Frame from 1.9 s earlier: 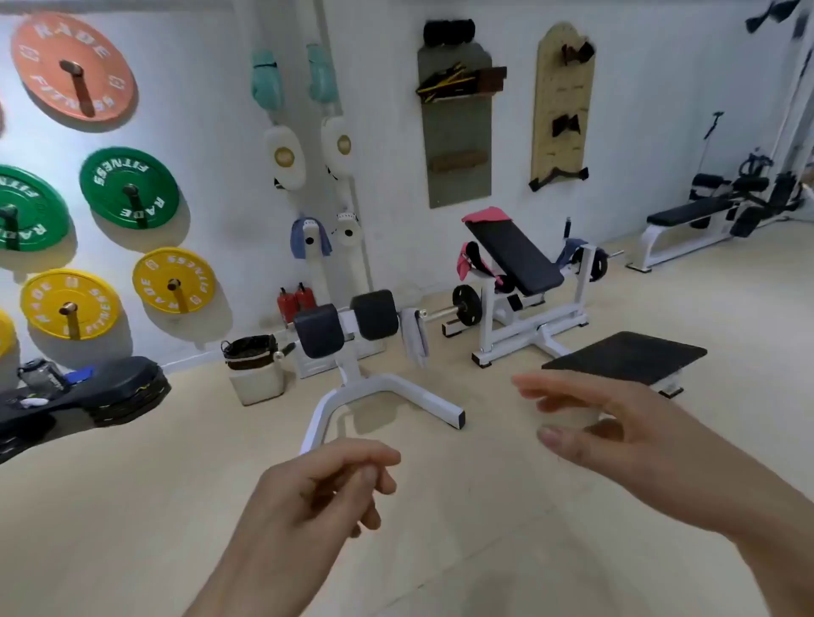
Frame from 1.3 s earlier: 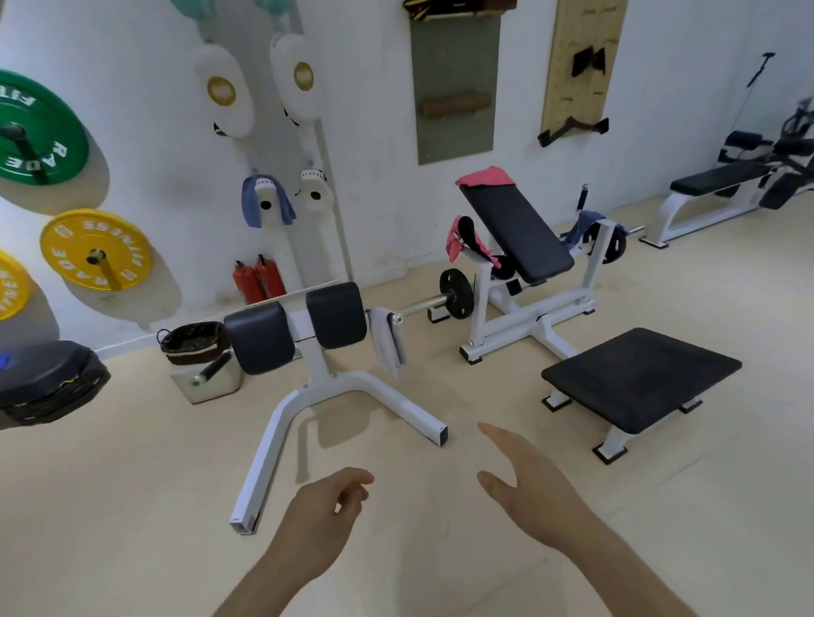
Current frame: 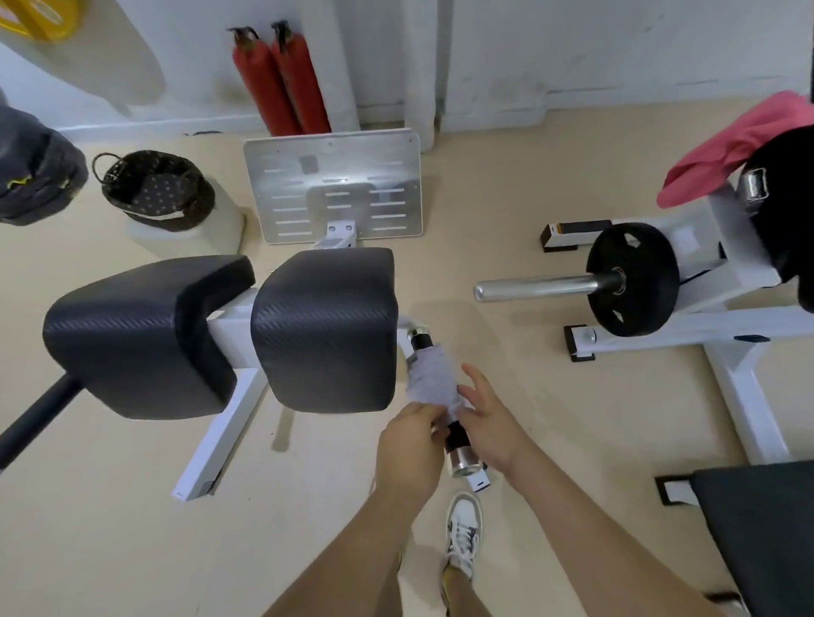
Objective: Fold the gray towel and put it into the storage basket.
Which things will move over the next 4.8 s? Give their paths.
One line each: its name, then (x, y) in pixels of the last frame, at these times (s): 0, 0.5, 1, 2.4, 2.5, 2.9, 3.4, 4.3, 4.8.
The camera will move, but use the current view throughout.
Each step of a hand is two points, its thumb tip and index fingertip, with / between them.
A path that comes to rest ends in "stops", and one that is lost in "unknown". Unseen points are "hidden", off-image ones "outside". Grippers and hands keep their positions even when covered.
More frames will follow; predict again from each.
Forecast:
gray towel: (432, 379) (444, 388) (453, 435) (272, 343) (276, 338) (293, 349) (298, 345) (262, 329) (233, 342)
left hand: (443, 424)/(449, 424) (435, 377)/(437, 350) (428, 426)/(428, 426) outside/(19, 264) (15, 277)/(42, 252) (53, 253)/(66, 232) (39, 326)/(40, 309) (151, 383)/(170, 344) (383, 397)/(387, 360)
right hand: (455, 403)/(457, 367) (452, 411)/(456, 410) (466, 423)/(478, 404) (330, 245)/(326, 249) (336, 231)/(338, 237) (250, 249)/(261, 233) (117, 273)/(122, 283) (251, 339)/(282, 304) (401, 296)/(397, 312)

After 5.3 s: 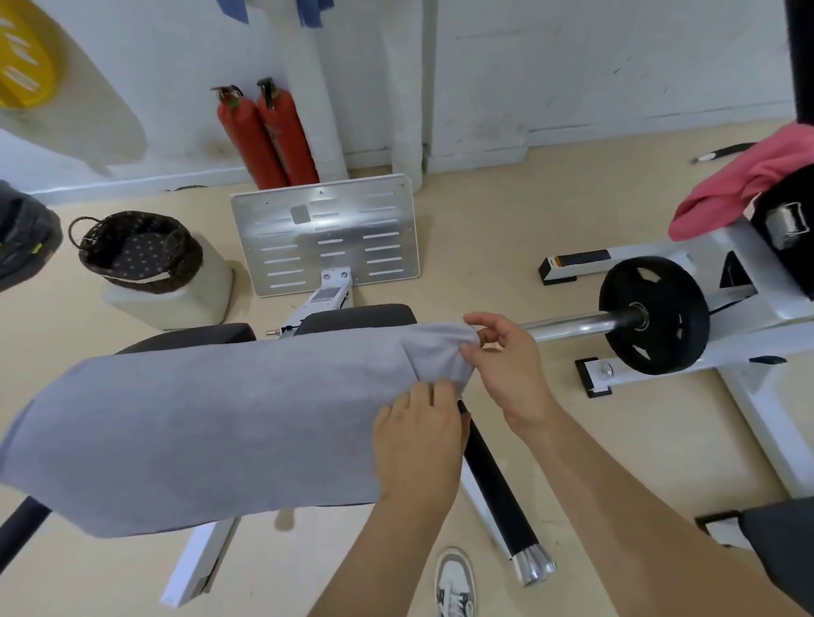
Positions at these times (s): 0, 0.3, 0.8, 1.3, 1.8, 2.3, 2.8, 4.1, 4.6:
gray towel: (242, 426) (246, 427) (243, 420) (235, 420) (169, 446) (78, 450) (68, 471) outside outside
left hand: (460, 438)/(443, 420) (471, 387)/(453, 381) (462, 377)/(465, 387) (461, 370)/(454, 385) (306, 393)/(302, 383) outside/(25, 472) outside outside outside
right hand: (465, 347)/(463, 319) (463, 342)/(463, 312) (460, 304)/(457, 284) (463, 329)/(430, 312) (317, 319)/(306, 326) (67, 313)/(88, 322) (47, 354)/(64, 362) outside outside

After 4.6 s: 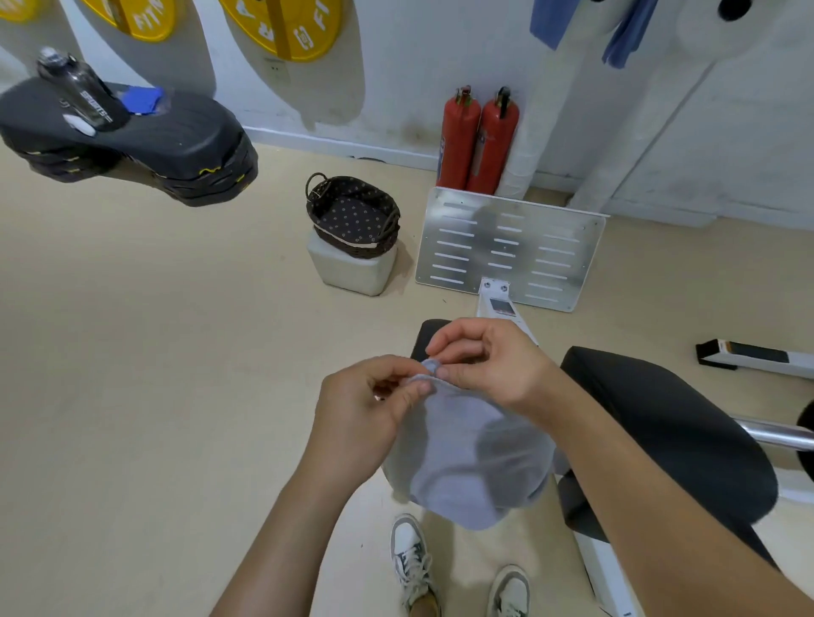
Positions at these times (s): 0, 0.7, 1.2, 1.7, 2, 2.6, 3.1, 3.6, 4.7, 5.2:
gray towel: (468, 452) (492, 464) (500, 467) (679, 555) outside (748, 342) (608, 403) (577, 427) (563, 453) (550, 434)
left hand: (428, 385)/(435, 380) (436, 395)/(424, 396) (422, 404)/(417, 412) (487, 402)/(518, 414) (558, 394)/(586, 416) (593, 151)/(630, 142) (462, 411)/(498, 414) (454, 451)/(465, 445) (434, 509)/(454, 526) (473, 325)/(468, 347)
right hand: (436, 373)/(428, 354) (518, 429)/(509, 407) (574, 398)/(583, 403) outside outside outside (749, 466)/(742, 474) (711, 506)/(707, 509) (679, 573)/(701, 574) (631, 363)/(642, 383)

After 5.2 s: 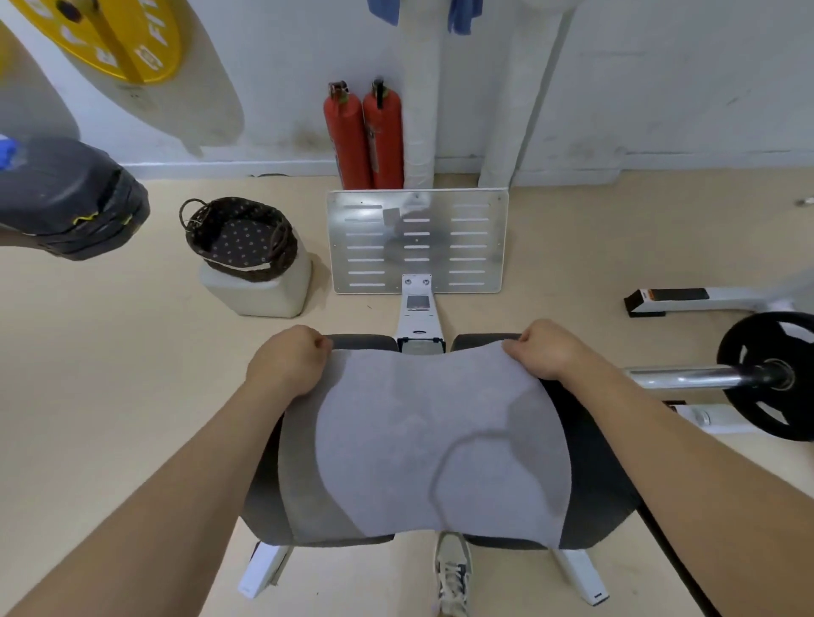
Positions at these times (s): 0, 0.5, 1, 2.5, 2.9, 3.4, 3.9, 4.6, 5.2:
gray towel: (426, 445) (426, 440) (426, 430) (415, 465) (396, 470) (414, 485) (419, 496) outside (753, 607)
left hand: (323, 340)/(322, 365) (330, 362)/(330, 353) (304, 333)/(311, 330) (304, 567)/(336, 538) (539, 531)/(544, 506) (575, 542)/(608, 511) (584, 533)/(593, 528) outside (625, 489)/(595, 456)
right hand: (505, 345)/(520, 363) (503, 354)/(506, 356) (518, 319)/(496, 310) (548, 520)/(547, 507) (556, 524)/(575, 517) (560, 535)/(557, 527) (588, 529)/(582, 505) outside outside

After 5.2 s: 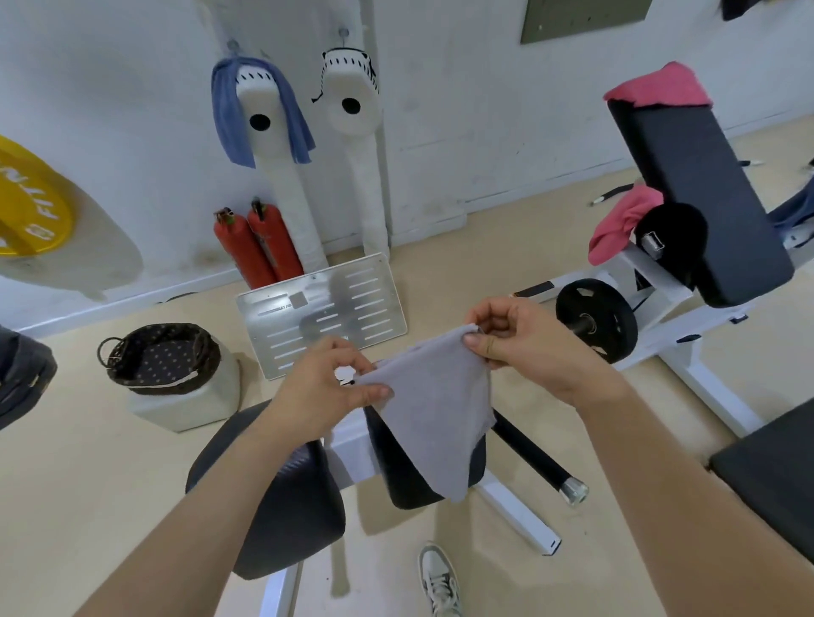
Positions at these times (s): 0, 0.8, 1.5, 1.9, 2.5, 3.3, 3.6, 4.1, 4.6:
gray towel: (435, 407) (402, 342) (434, 430) (435, 422) (434, 428) (430, 414) (428, 418) (434, 429) (430, 402)
left hand: (393, 387)/(375, 378) (374, 387)/(371, 392) (414, 521)/(434, 496) (401, 420)/(416, 410) (452, 364)/(459, 365) (400, 468)/(404, 460) (412, 481)/(408, 481) (420, 483)/(419, 471) (444, 462)/(447, 447)
right hand: (463, 338)/(461, 334) (464, 362)/(454, 355) (514, 490)/(503, 482) (487, 395)/(477, 397) (470, 383)/(464, 377) (477, 392)/(489, 393) (471, 445)/(482, 443) (484, 472)/(498, 457) (470, 508)/(454, 429)

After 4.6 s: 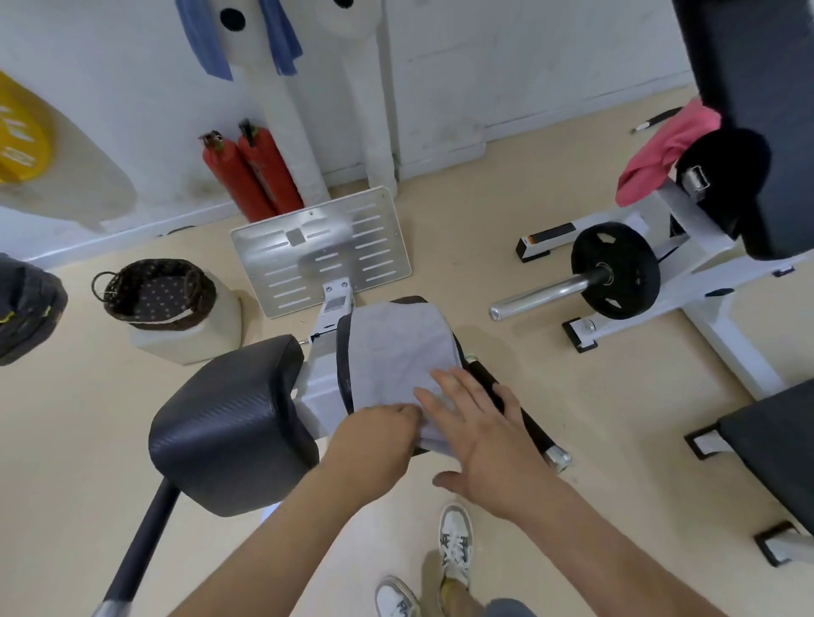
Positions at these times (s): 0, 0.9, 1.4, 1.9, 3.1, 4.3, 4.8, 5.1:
gray towel: (401, 363) (400, 349) (399, 350) (391, 330) (399, 318) (24, 479) outside outside
left hand: (409, 429)/(415, 411) (352, 312)/(352, 298) (359, 312)/(364, 300) (394, 401)/(395, 342) (373, 317)/(380, 309) outside outside outside
right hand: (432, 477)/(422, 394) (396, 303)/(404, 300) (398, 302)/(415, 295) (424, 401)/(411, 340) (410, 295)/(429, 286) outside outside outside

